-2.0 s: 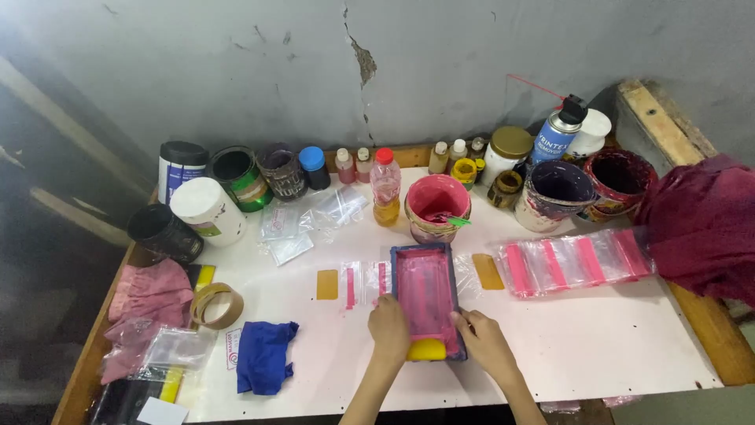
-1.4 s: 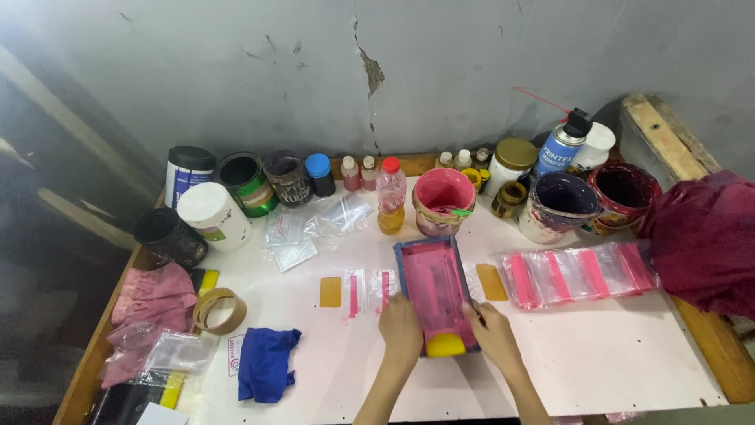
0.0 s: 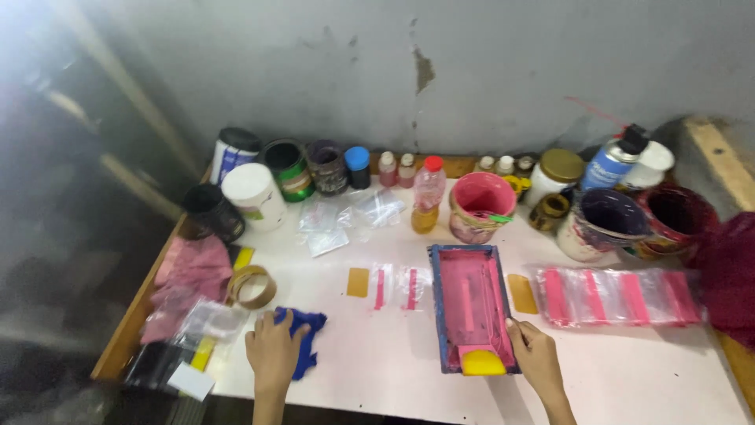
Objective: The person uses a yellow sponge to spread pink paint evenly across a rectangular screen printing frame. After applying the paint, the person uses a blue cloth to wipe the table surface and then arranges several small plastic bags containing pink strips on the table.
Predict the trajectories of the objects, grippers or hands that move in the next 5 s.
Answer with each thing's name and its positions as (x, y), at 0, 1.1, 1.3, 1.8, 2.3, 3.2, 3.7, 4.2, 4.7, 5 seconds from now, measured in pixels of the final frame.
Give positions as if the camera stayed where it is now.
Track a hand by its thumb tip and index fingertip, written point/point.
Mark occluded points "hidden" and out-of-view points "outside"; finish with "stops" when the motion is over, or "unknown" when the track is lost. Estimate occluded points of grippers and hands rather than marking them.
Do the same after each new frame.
rectangular screen printing frame with pink paint: (473, 308) (485, 304) (487, 305) (488, 310) (458, 307) (450, 299) stops
yellow sponge squeegee: (483, 362) (483, 362) (483, 362) (483, 362) (483, 362) (483, 362) (483, 362) (483, 362) (483, 362) (454, 334)
left hand: (305, 327)/(290, 315) (282, 355)/(269, 337) (279, 342)/(272, 339) (410, 332)/(412, 318) (424, 340)/(425, 321) (418, 327)/(418, 311) (416, 324)/(418, 310) (417, 325)/(416, 310) (409, 314)/(411, 292) (408, 338)/(425, 267)
right hand: (510, 323)/(506, 335) (521, 320)/(515, 328) (520, 322)/(516, 328) (523, 327)/(522, 350) (489, 323)/(490, 342) (480, 311)/(479, 328) (478, 310)/(475, 322) (476, 308)/(473, 317) (463, 318)/(471, 301) (440, 352)/(440, 342)

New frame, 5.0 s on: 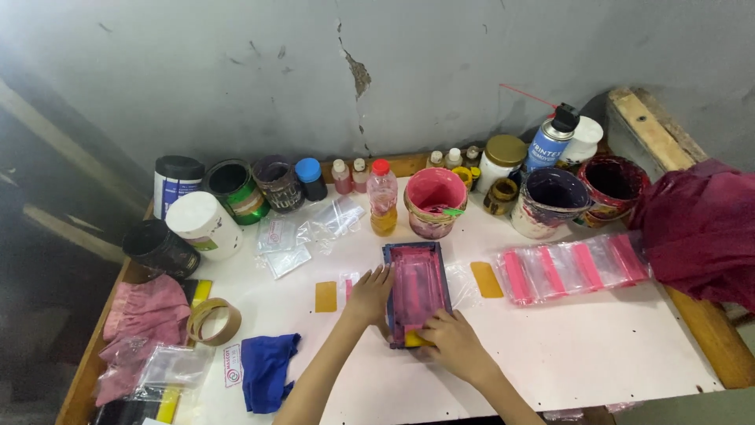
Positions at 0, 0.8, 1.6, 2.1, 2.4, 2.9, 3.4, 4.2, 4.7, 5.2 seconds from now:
yellow sponge squeegee: (419, 339) (416, 278) (408, 276) (407, 321) (432, 320) (414, 296) (408, 266) (412, 281) stops
left hand: (387, 342)/(394, 267) (374, 320)/(396, 265) (375, 304)/(396, 271) (380, 295)/(397, 272) (382, 294)/(398, 273) (381, 295)/(398, 271) (380, 299)/(396, 273) (381, 298)/(397, 271) (386, 291)/(398, 272) (386, 292)/(399, 274)
right hand: (420, 350)/(419, 339) (421, 275)/(417, 274) (421, 276)/(413, 270) (420, 314)/(409, 312) (443, 309)/(433, 317) (432, 300)/(421, 296) (416, 264)/(407, 264) (420, 274)/(417, 277) (420, 264)/(412, 262) (423, 264)/(415, 262)

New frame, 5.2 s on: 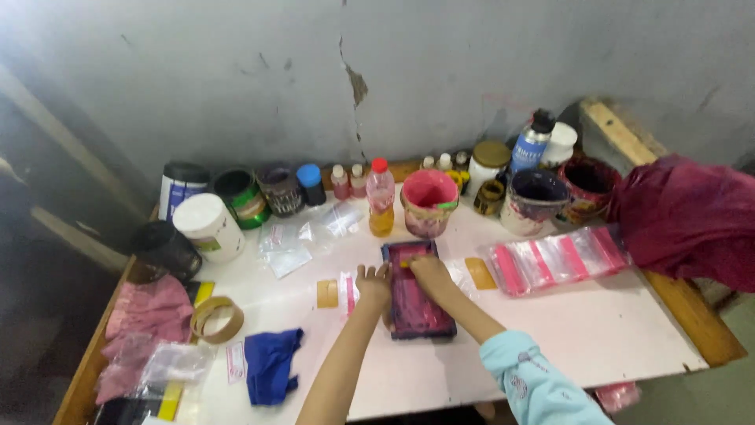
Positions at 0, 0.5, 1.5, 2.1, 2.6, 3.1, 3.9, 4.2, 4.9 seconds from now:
yellow sponge squeegee: (409, 263) (410, 262) (409, 258) (418, 280) (419, 304) (414, 305) (410, 273) (414, 296) (412, 267)
left hand: (386, 282)/(397, 267) (383, 286)/(396, 267) (379, 286)/(394, 264) (384, 283)/(397, 266) (383, 281)/(395, 264) (393, 334)/(392, 268) (378, 284)/(393, 263) stops
right hand: (418, 265)/(411, 265) (418, 265)/(410, 264) (417, 261)/(404, 258) (432, 285)/(422, 286) (432, 317)/(425, 312) (434, 315)/(416, 309) (420, 276)/(409, 274) (419, 299)/(410, 296) (421, 270)/(408, 265)

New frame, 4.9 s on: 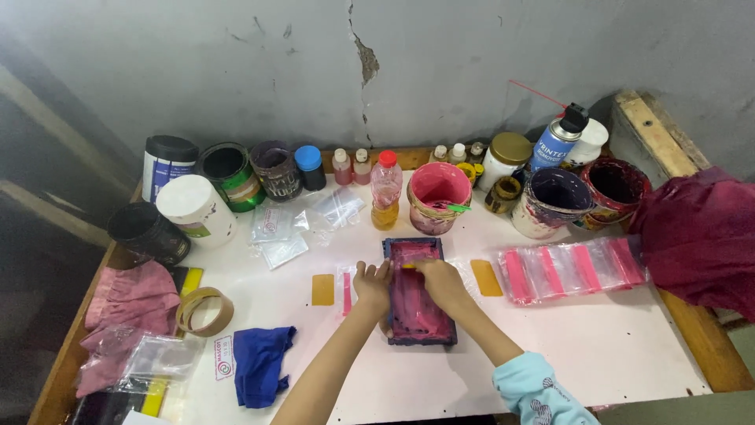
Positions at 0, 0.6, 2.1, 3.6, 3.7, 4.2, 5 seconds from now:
yellow sponge squeegee: (413, 266) (412, 257) (418, 296) (410, 281) (410, 288) (414, 308) (413, 264)
left hand: (378, 289)/(395, 265) (381, 287)/(395, 266) (380, 288)/(395, 268) (379, 287)/(392, 265) (380, 287)/(393, 265) (388, 337)/(392, 265) (381, 287)/(396, 265)
right hand: (422, 270)/(409, 263) (422, 257)/(410, 256) (433, 306)/(420, 294) (418, 287)/(408, 283) (419, 294)/(409, 288) (423, 316)/(408, 308) (424, 266)/(407, 262)

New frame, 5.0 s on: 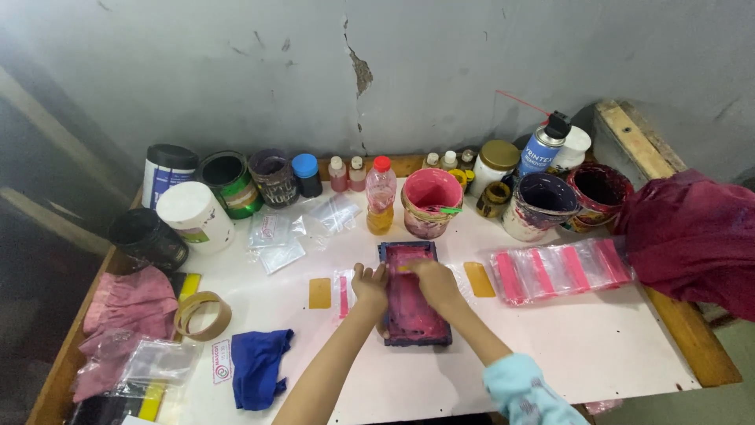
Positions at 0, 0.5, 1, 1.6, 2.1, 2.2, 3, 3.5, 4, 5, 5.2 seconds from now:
yellow sponge squeegee: (408, 268) (403, 271) (408, 301) (406, 262) (410, 256) (408, 254) (408, 290) (411, 323) (416, 335) stops
left hand: (378, 289)/(391, 267) (376, 288)/(389, 269) (381, 291)/(390, 271) (382, 289)/(393, 268) (378, 295)/(392, 268) (378, 295)/(391, 268) (375, 298)/(388, 269) (384, 339)/(387, 269) (383, 336)/(388, 266) (351, 318)/(356, 289) (352, 316)/(356, 288)
right hand: (419, 269)/(403, 266) (415, 274)/(401, 269) (416, 306)/(404, 299) (417, 266)/(403, 262) (422, 260)/(405, 256) (417, 254)/(404, 254) (412, 293)/(405, 289) (417, 332)/(409, 316) (432, 349)/(412, 329) (395, 340)/(397, 332) (396, 339)/(398, 332)

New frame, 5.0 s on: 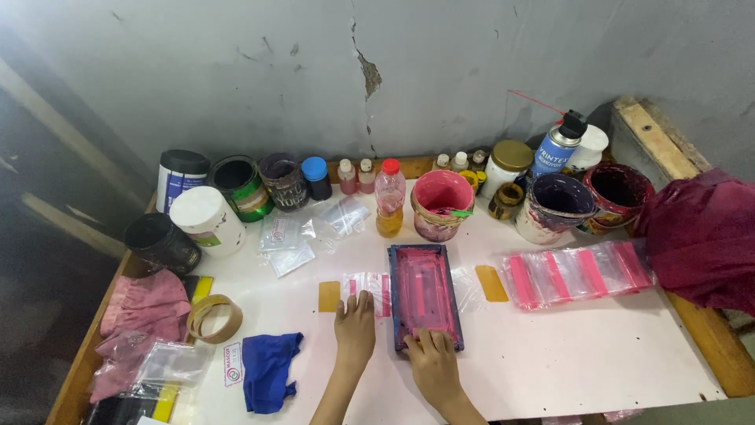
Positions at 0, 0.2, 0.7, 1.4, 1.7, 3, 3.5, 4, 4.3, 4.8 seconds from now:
rectangular screen printing frame with pink paint: (423, 296) (424, 297) (425, 297) (425, 296) (425, 295) (460, 292) (459, 298) (470, 299) (465, 301) (464, 300)
yellow sponge squeegee: (428, 340) (429, 340) (431, 340) (433, 340) (435, 339) (487, 334) (478, 342) stops
left hand: (363, 323)/(367, 294) (363, 321)/(367, 293) (366, 322)/(367, 293) (366, 319)/(367, 294) (366, 317)/(366, 293) (360, 321)/(366, 294) (382, 308)/(392, 279) (399, 312)/(404, 285) (409, 314)/(407, 294) (436, 327)/(430, 316)
right hand: (407, 347)/(409, 339) (407, 347)/(409, 339) (408, 349)/(410, 338) (410, 349)/(412, 338) (411, 349)/(412, 339) (467, 345)/(466, 333) (461, 350)/(457, 338) (457, 348)/(458, 337) (463, 354)/(454, 340) (457, 350)/(449, 339)

